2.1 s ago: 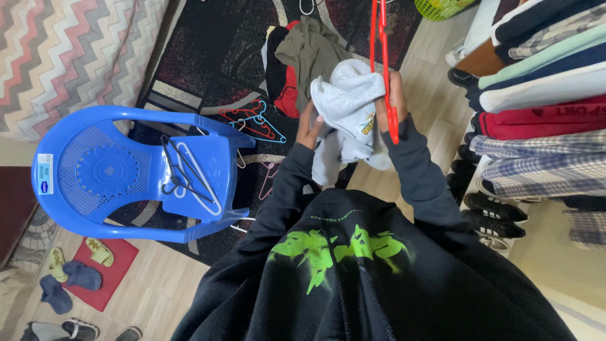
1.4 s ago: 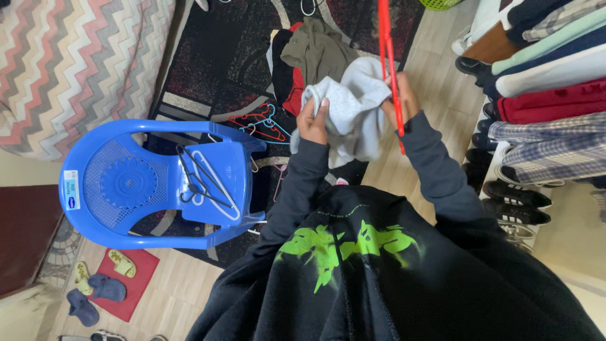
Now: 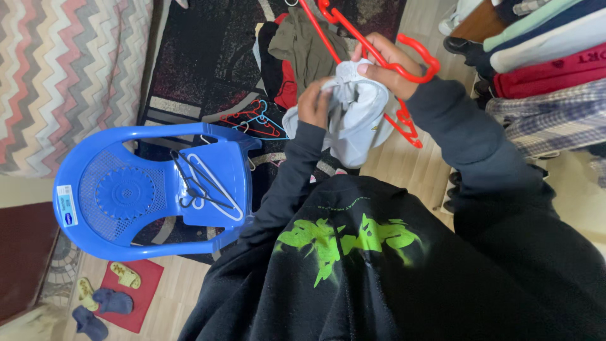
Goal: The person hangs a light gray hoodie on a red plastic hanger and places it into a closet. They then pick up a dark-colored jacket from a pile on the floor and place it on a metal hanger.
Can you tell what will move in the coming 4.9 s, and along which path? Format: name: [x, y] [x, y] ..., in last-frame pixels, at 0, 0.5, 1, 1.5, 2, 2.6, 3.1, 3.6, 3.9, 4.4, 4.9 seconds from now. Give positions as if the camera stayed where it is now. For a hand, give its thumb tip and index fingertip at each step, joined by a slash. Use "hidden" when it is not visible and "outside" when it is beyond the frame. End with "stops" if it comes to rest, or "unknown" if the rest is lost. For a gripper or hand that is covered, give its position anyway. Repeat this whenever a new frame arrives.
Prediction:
light gray hoodie: [353, 112] [352, 110] [335, 83] [337, 77] [356, 68] [353, 82] [350, 84] [369, 88] [363, 95] [355, 85] [335, 94]
red plastic hanger: [374, 66] [368, 70] [380, 57] [402, 59] [429, 60] [444, 48] [389, 51] [411, 73] [400, 102] [412, 61] [412, 59]
left hand: [330, 87]/[331, 77] [350, 63]/[349, 72] [330, 83]/[292, 56] [293, 116]/[270, 108] [320, 117]/[312, 106] [273, 96]/[263, 91] [342, 100]/[339, 96] [336, 92]/[338, 84] [338, 83]/[340, 74] [345, 100]/[338, 89] [323, 73]/[317, 67]
right hand: [361, 70]/[358, 60] [352, 93]/[359, 63] [348, 37]/[346, 18] [384, 12]/[376, 6] [416, 5]/outside [438, 14]/outside [370, 39]/[370, 24] [404, 51]/[397, 41] [385, 95]/[381, 77] [388, 53]/[396, 41] [397, 37]/[403, 37]

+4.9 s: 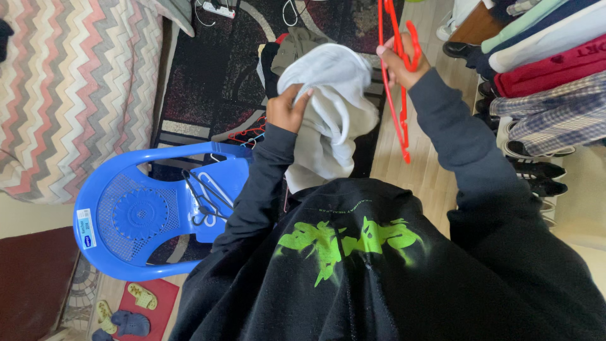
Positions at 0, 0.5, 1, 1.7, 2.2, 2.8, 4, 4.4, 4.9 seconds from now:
light gray hoodie: [324, 109] [300, 103] [283, 73] [300, 87] [304, 91] [309, 49] [313, 66] [318, 66] [333, 68]
red plastic hanger: [398, 71] [389, 103] [354, 108] [367, 96] [374, 120] [345, 105] [366, 68] [364, 74] [382, 69]
left hand: [310, 91]/[305, 85] [288, 64]/[282, 59] [281, 51]/[274, 43] [262, 29]/[254, 18] [300, 27]/[294, 13] [333, 60]/[329, 56] [322, 108]/[318, 97] [322, 102]/[305, 94] [313, 100]/[309, 96]
right hand: [381, 52]/[387, 51] [386, 92]/[381, 102] [341, 104]/[343, 109] [364, 81]/[365, 94] [362, 107]/[362, 118] [332, 45]/[329, 71] [402, 4]/[378, 25] [383, 24]/[381, 36] [398, 17]/[390, 35]

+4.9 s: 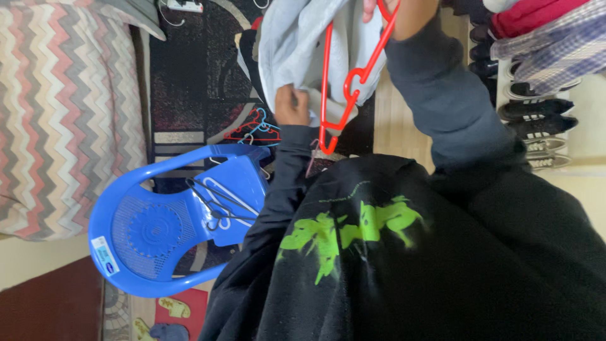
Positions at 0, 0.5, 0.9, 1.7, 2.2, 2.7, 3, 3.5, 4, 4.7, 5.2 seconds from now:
light gray hoodie: [312, 52] [333, 60] [342, 56] [357, 27] [345, 46] [317, 78] [307, 91] [318, 88] [317, 88] [270, 107] [250, 115]
red plastic hanger: [365, 43] [377, 30] [386, 21] [361, 28] [325, 56] [295, 71] [287, 77] [287, 82] [290, 76] [253, 98] [239, 100]
left hand: [298, 89]/[293, 85] [289, 93]/[283, 88] [298, 84]/[288, 80] [299, 52]/[291, 47] [295, 49]/[289, 41] [267, 59]/[262, 69] [255, 93]/[249, 91] [262, 95]/[271, 82] [265, 84]/[275, 93] [225, 92]/[226, 117] [227, 95]/[224, 126]

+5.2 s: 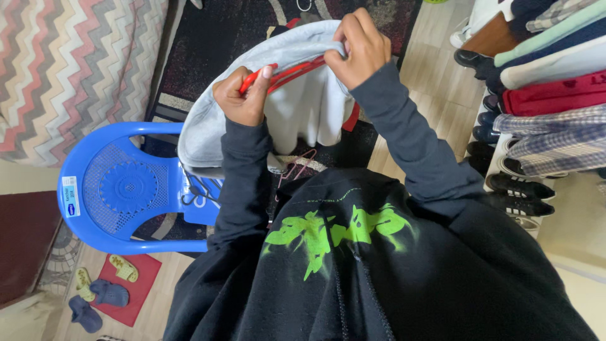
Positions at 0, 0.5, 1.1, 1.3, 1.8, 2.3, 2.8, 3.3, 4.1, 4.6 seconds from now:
light gray hoodie: [279, 95] [295, 94] [310, 96] [316, 91] [308, 85] [316, 82] [313, 74] [313, 80] [318, 84] [311, 71]
red plastic hanger: [275, 78] [282, 77] [292, 72] [299, 69] [308, 68] [325, 44] [334, 40] [338, 44] [348, 48] [357, 37]
left hand: [266, 69]/[252, 97] [259, 63]/[251, 89] [271, 55]/[261, 80] [289, 54]/[277, 78] [312, 58]/[298, 79] [279, 61]/[274, 53] [268, 83]/[256, 61] [271, 87]/[255, 82] [282, 80]/[273, 75] [233, 77]/[231, 76]
right hand: [338, 48]/[347, 43] [357, 67]/[365, 52] [368, 71]/[379, 60] [350, 73]/[357, 62] [298, 88]/[293, 75] [305, 63]/[313, 45] [308, 56]/[317, 39] [314, 59]/[327, 43] [313, 54]/[327, 41] [329, 45]/[344, 42]

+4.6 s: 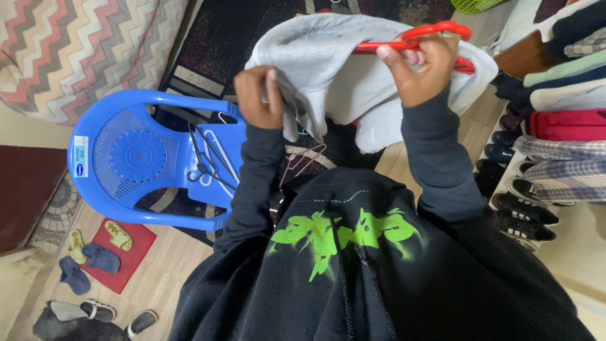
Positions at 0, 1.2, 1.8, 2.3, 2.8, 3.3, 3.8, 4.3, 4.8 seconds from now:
light gray hoodie: [355, 76] [376, 91] [385, 80] [395, 74] [401, 80] [411, 85] [414, 93] [416, 97] [408, 90]
red plastic hanger: [409, 47] [437, 55] [467, 38] [497, 40] [497, 46] [464, 59] [460, 68] [456, 69] [444, 65]
left hand: [274, 72]/[272, 70] [284, 73]/[287, 65] [271, 92]/[277, 76] [255, 107]/[256, 98] [277, 101]/[273, 83] [355, 63]/[334, 52] [369, 65]/[371, 54] [393, 64]/[396, 55] [392, 72]/[393, 47]
right hand: [378, 52]/[395, 51] [408, 58]/[427, 65] [443, 40]/[461, 39] [491, 21]/[517, 39] [469, 28]/[487, 37] [432, 57]/[449, 55] [423, 67]/[440, 65] [419, 71]/[436, 74] [407, 67]/[422, 68]

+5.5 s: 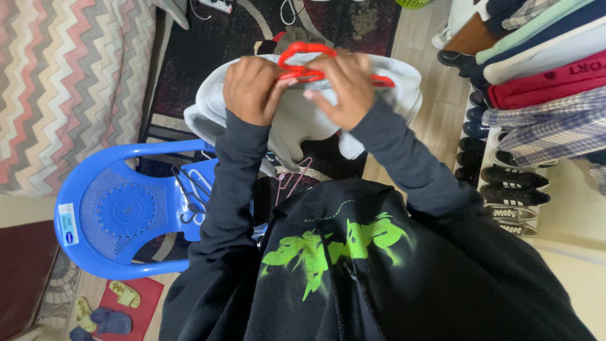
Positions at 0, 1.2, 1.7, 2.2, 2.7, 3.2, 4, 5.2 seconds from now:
light gray hoodie: [303, 109] [303, 90] [302, 91] [297, 96] [304, 85] [304, 90] [300, 101] [288, 77]
red plastic hanger: [312, 74] [279, 71] [276, 74] [269, 69] [272, 63] [280, 58] [267, 62] [226, 47]
left hand: [292, 82]/[278, 77] [275, 83]/[270, 72] [279, 80]/[275, 77] [269, 71]/[272, 69] [276, 66]/[277, 61] [279, 61]/[282, 61] [264, 59]/[264, 57] [209, 28]/[210, 34]
right hand: [313, 91]/[316, 70] [381, 64]/[378, 50] [374, 68]/[369, 56] [366, 79]/[367, 62] [388, 61]/[394, 42] [378, 63]/[381, 45] [370, 84]/[383, 67] [375, 91]/[377, 83]

